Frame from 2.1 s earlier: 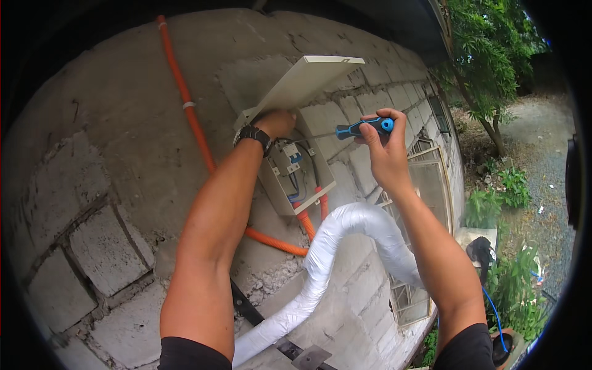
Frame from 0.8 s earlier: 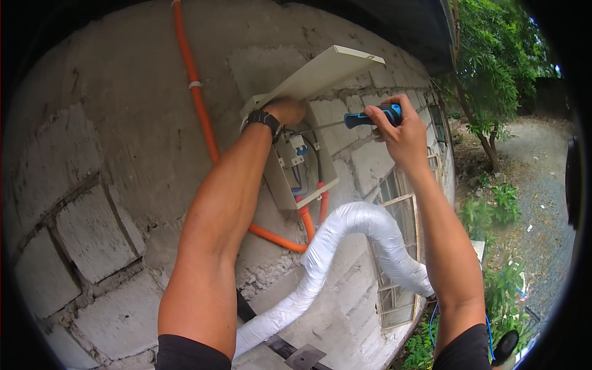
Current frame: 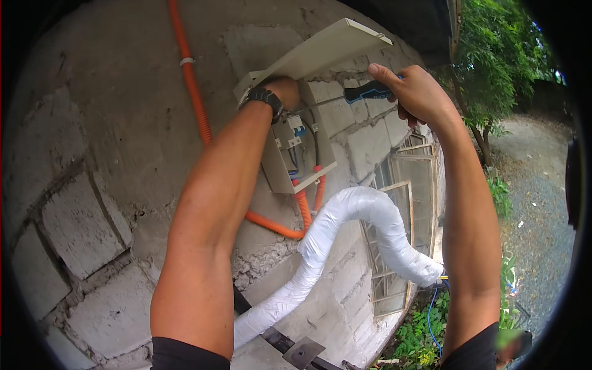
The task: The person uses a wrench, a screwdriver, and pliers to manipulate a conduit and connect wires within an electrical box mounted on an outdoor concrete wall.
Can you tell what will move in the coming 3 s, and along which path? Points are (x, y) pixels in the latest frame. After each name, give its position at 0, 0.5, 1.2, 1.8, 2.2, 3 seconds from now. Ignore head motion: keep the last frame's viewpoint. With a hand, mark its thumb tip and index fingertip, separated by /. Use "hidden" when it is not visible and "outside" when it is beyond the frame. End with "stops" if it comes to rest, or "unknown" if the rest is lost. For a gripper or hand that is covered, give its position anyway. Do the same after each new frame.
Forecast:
left hand: (283, 100)/(282, 100) (297, 103)/(289, 100) (296, 100)/(288, 99) (287, 99)/(283, 100) (287, 99)/(283, 98) (293, 101)/(280, 102)
right hand: (370, 66)/(406, 107) (373, 76)/(388, 84) (380, 85)/(381, 74) (380, 94)/(384, 83) (382, 93)/(390, 74) (376, 89)/(384, 80)

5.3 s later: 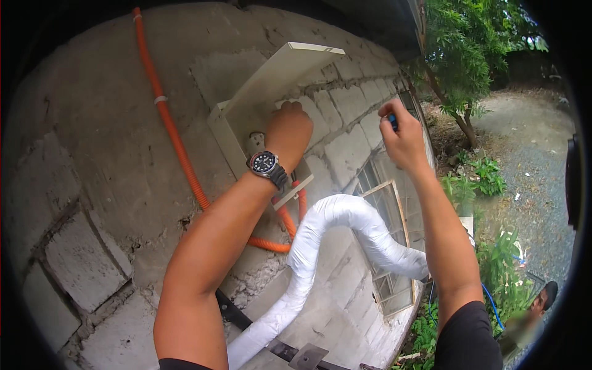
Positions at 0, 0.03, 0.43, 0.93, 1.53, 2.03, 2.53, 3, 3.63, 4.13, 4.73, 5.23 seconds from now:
blue and black screwdriver: (391, 121) (381, 122) (329, 126) (331, 166) (329, 163) (410, 175) (382, 202) (357, 195) (397, 175) (387, 196) (324, 211) (280, 176)
black electrical wire: hidden hidden (292, 168) (297, 169) (313, 148) (295, 133) hidden hidden (312, 177) (320, 176) (332, 164) (319, 152)
left hand: (295, 127)/(294, 123) (298, 126)/(296, 123) (300, 122)/(300, 119) (296, 130)/(300, 125) (324, 143)/(321, 135) (303, 139)/(309, 138) (335, 168)/(329, 144) (333, 192)/(351, 171) (371, 204)/(355, 179) (365, 202)/(363, 190) (332, 174)/(328, 158) (314, 163)/(315, 151)
right hand: (390, 117)/(392, 110) (376, 119)/(378, 113) (315, 132)/(315, 123) (296, 139)/(296, 135) (319, 161)/(320, 154) (392, 156)/(383, 124) (379, 200)/(382, 149) (340, 192)/(362, 132) (409, 158)/(421, 154) (417, 192)/(420, 191) unknown

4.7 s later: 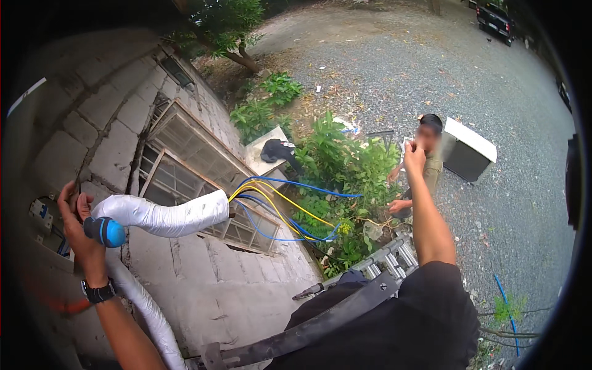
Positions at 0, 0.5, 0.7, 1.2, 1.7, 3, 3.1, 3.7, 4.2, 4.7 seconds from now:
blue and black screwdriver: (100, 230) (57, 229) (44, 243) (74, 218) (80, 215) (106, 208) (106, 210) (114, 208) (114, 210) (116, 213)
black and teal pliers: hidden hidden hidden (349, 135) (153, 170) (174, 152) (162, 158) (123, 166) (126, 162) (131, 168)
black electrical wire: (78, 185) (68, 183) (58, 190) (75, 182) (81, 177) (69, 214) stops
left hand: (81, 195)/(74, 183) (69, 195)/(68, 183) (59, 206)/(61, 194) (76, 190)/(79, 183) (82, 190)/(84, 185) (88, 188)/(91, 186) (89, 188)/(91, 187) (96, 192)/(93, 185) stops
right hand: (409, 143)/(410, 144) (389, 216)/(398, 195) (379, 205)/(394, 188) (349, 121)/(348, 112) (150, 182)/(158, 189) (182, 168)/(183, 155) (170, 170)/(173, 158) (134, 181)/(140, 169) (133, 175)/(136, 159) (133, 183)/(147, 183)

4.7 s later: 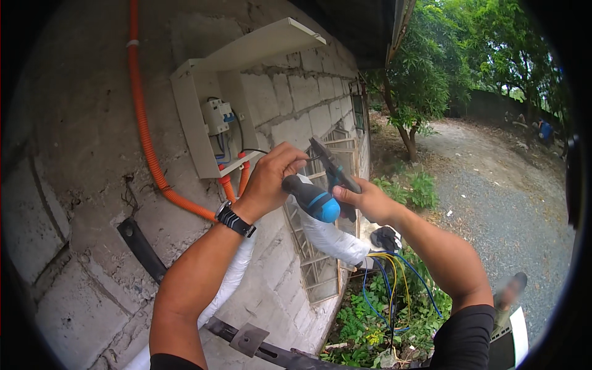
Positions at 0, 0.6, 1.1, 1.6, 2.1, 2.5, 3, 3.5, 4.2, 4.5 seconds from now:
blue and black screwdriver: (302, 192) (308, 195) (314, 180) (313, 163) (320, 175) (319, 120) (276, 74) (223, 88) (192, 98) hidden
black and teal pliers: (337, 176) (359, 173) (398, 235) (417, 281) (412, 307) (415, 311) (437, 343) (437, 358) (456, 343) (471, 273)
black electrical wire: (262, 152) (262, 150) (257, 145) (250, 142) (258, 146) (259, 137) (262, 122) stops
left hand: (306, 164)/(305, 159) (305, 163)/(305, 157) (301, 153)/(304, 147) (298, 147)/(299, 146) (299, 163)/(298, 160) (285, 115)/(287, 115) (270, 100)/(266, 96) (232, 110)/(234, 114) (216, 92)/(219, 102) (215, 87)/(221, 97)
right hand: (333, 188)/(335, 196) (352, 179)/(357, 189) (409, 247)/(421, 231) (413, 287)/(425, 278) (406, 313)/(416, 303) (409, 318)/(420, 309) (435, 327)/(434, 334) (451, 338)/(448, 344) (457, 326)/(455, 330) (471, 265)/(473, 256)

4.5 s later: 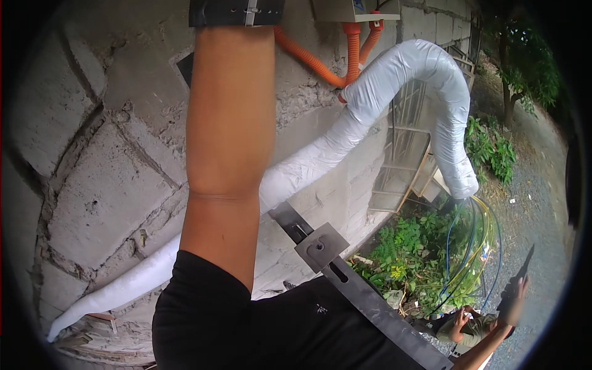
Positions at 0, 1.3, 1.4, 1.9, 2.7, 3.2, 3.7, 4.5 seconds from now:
black and teal pliers: (514, 287) (319, 252) (328, 253) stops
right hand: (521, 279)/(525, 271) (319, 301)/(332, 222) (365, 239)/(396, 165) unknown

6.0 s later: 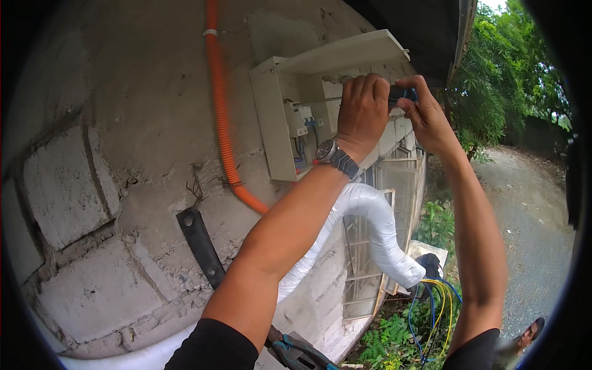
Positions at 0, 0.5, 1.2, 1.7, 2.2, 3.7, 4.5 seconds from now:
blue and black screwdriver: (392, 94) (391, 102) (405, 102) (402, 103) (398, 96) (103, 89) (108, 86)
left hand: (392, 102)/(390, 83) (382, 103)/(383, 89) (392, 104)/(395, 97) (385, 109)/(394, 86) (382, 104)/(395, 76) (121, 59)/(100, 58) (125, 64)/(101, 53)
right hand: (400, 101)/(400, 84) (397, 92)/(403, 95) (403, 98)/(401, 96) (397, 107)/(400, 94) (397, 100)/(398, 95) (300, 104)/(300, 99) (287, 89)/(291, 97)

